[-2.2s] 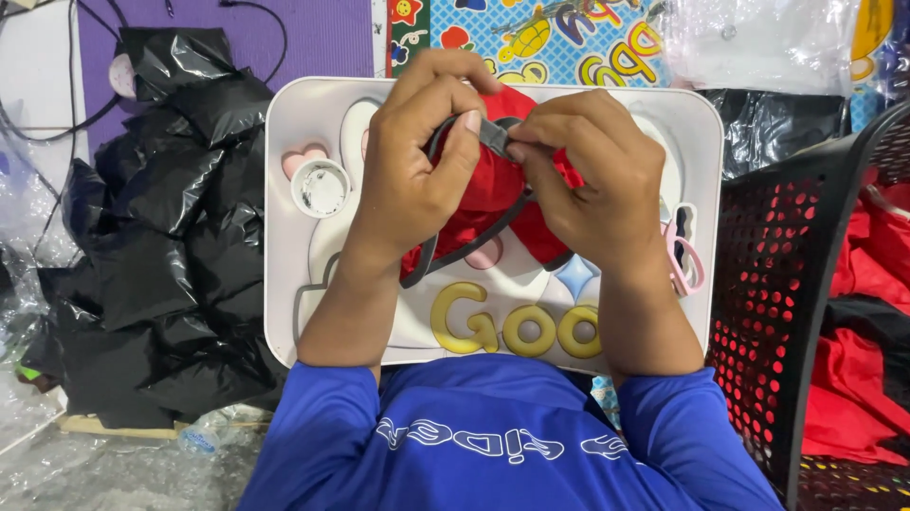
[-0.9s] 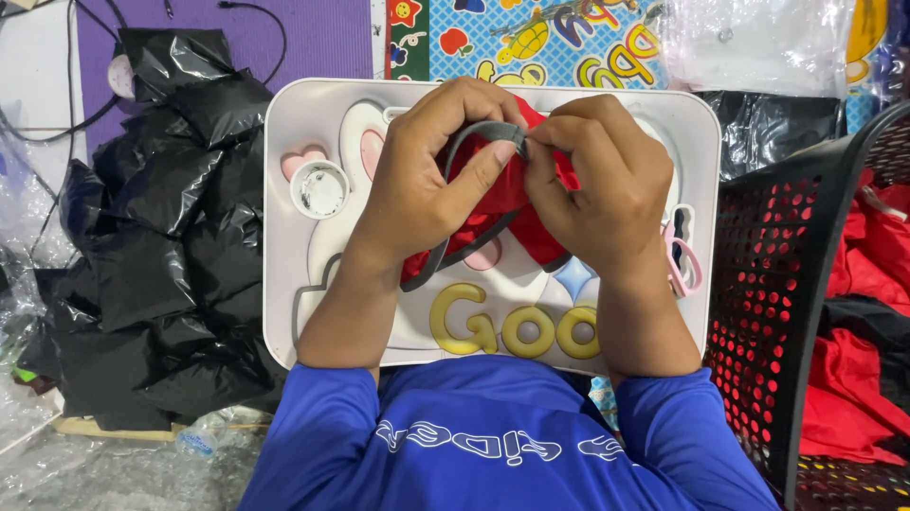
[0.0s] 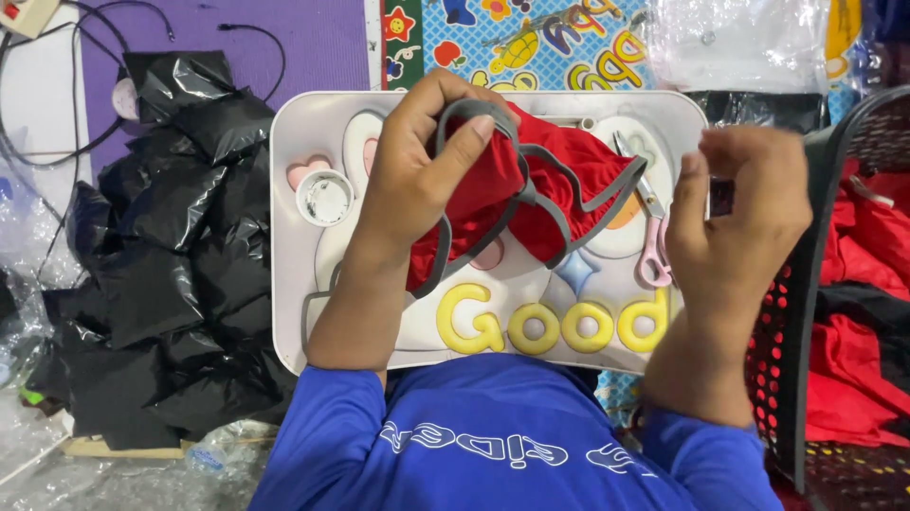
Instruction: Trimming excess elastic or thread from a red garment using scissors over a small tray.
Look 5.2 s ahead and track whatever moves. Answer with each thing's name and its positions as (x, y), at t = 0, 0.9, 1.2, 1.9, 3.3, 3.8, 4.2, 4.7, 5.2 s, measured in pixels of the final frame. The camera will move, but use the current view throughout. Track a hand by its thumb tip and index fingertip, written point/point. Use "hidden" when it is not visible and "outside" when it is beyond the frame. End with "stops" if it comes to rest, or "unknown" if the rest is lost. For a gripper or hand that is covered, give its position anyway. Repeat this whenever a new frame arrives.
red garment with gray trim: (515, 187) (519, 192) (513, 193) (506, 202) (503, 205) (498, 206) (498, 205) (497, 207) (486, 197)
pink-handled scissors: (653, 213) (661, 220) (696, 243) (605, 231) (598, 225) (612, 219) (600, 229) (609, 228) (672, 220)
left hand: (489, 122)/(491, 117) (511, 133)/(495, 121) (507, 135)/(494, 115) (513, 155)/(508, 141) (516, 166)/(510, 152) (513, 169)/(511, 148) (508, 167)/(502, 146) (500, 173)/(502, 153) (477, 152)/(468, 144)
right hand: (705, 150)/(709, 145) (661, 278)/(680, 251) (691, 292)/(701, 271) (570, 294)/(624, 286) (568, 281)/(624, 280) (573, 268)/(626, 281) (568, 280)/(623, 289) (585, 268)/(637, 282) (611, 266)/(649, 259)

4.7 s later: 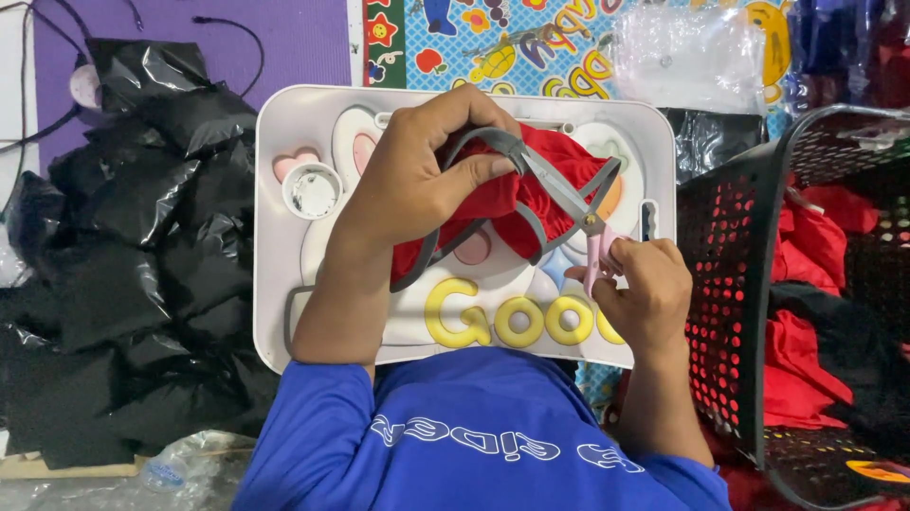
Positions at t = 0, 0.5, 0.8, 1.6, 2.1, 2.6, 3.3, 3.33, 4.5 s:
red garment with gray trim: (503, 193) (495, 182) (445, 157) (457, 165) (475, 181) (469, 143) (494, 125) (492, 124) (459, 152)
pink-handled scissors: (593, 223) (649, 216) (652, 213) (620, 225) (609, 199) stops
left hand: (507, 160)/(510, 141) (488, 139)/(481, 131) (409, 110)/(385, 98) (455, 125)/(449, 108) (521, 147)/(524, 136) (407, 75)/(408, 103) (360, 90)/(374, 100) (355, 90)/(367, 97) (314, 78)/(320, 108)
right hand: (570, 262)/(619, 274) (594, 260)/(628, 253) (631, 270)/(660, 265) (633, 281)/(650, 279) (553, 181)/(575, 150) (576, 106)/(577, 118) (625, 72)/(640, 75) (634, 70)/(645, 72) (620, 81)/(610, 93)

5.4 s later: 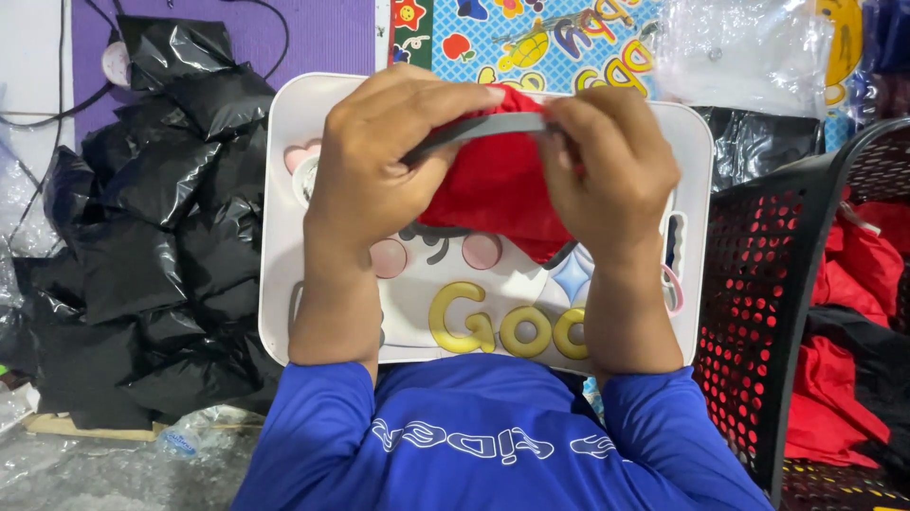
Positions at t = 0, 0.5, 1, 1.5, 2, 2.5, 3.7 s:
red garment with gray trim: (493, 173) (510, 148) (511, 154) (535, 167) (539, 164) (540, 149) (463, 151)
left hand: (466, 120)/(494, 99) (384, 89)/(386, 111) (412, 95)/(416, 108) (482, 118)/(470, 120) (459, 111)/(466, 134) (454, 109)/(471, 113) (331, 76)/(362, 54)
right hand: (565, 116)/(553, 109) (650, 97)/(657, 101) (555, 108)/(646, 60) (629, 87)/(631, 103) (653, 62)/(654, 87) (600, 81)/(642, 66) (651, 90)/(677, 73)

